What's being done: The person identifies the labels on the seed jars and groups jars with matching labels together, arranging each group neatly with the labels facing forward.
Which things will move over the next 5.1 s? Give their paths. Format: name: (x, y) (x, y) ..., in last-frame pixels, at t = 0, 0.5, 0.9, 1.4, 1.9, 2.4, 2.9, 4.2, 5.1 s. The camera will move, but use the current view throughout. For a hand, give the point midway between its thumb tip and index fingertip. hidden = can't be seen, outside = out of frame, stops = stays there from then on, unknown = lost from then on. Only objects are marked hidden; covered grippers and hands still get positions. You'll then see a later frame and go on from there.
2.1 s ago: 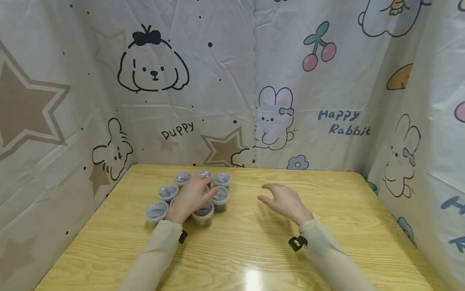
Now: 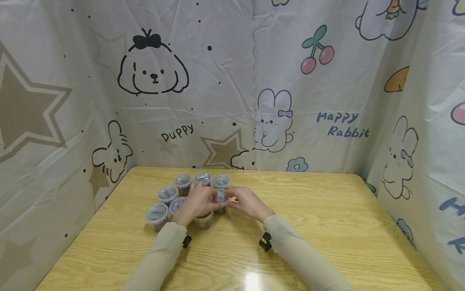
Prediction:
clear seed jar with yellow label: (220, 200) (224, 196) (232, 192) (242, 188) (248, 189) stops
left hand: (219, 203) (222, 198) (232, 190) (239, 187) (245, 185) (245, 187) (245, 185) (248, 183) (246, 181)
right hand: (225, 201) (228, 197) (238, 191) (247, 186) (255, 186) (255, 187) (253, 184) (256, 181) (256, 182)

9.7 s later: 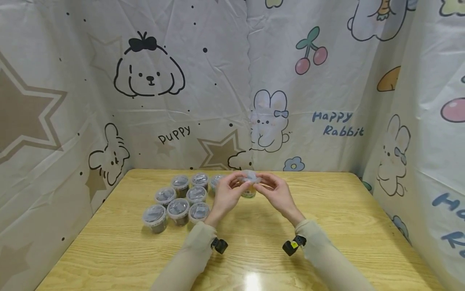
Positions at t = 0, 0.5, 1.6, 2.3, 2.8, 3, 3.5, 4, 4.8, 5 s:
clear seed jar with yellow label: (248, 184) (252, 185) (257, 186) (267, 186) (273, 187) (275, 187) (280, 184) (287, 185) (290, 188) (290, 188)
left hand: (248, 179) (248, 176) (253, 180) (264, 183) (269, 184) (271, 184) (276, 181) (280, 183) (281, 187) (281, 188)
right hand: (255, 179) (259, 179) (262, 181) (272, 184) (277, 186) (279, 186) (284, 184) (290, 186) (293, 188) (293, 188)

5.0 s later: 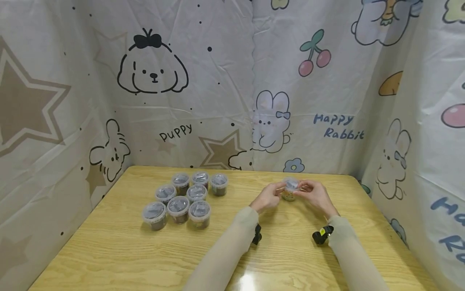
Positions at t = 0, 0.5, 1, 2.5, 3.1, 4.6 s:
left hand: (282, 189) (277, 188) (270, 185) (223, 179) (217, 182) (225, 183)
right hand: (293, 189) (294, 185) (295, 179) (240, 188) (226, 184) (229, 184)

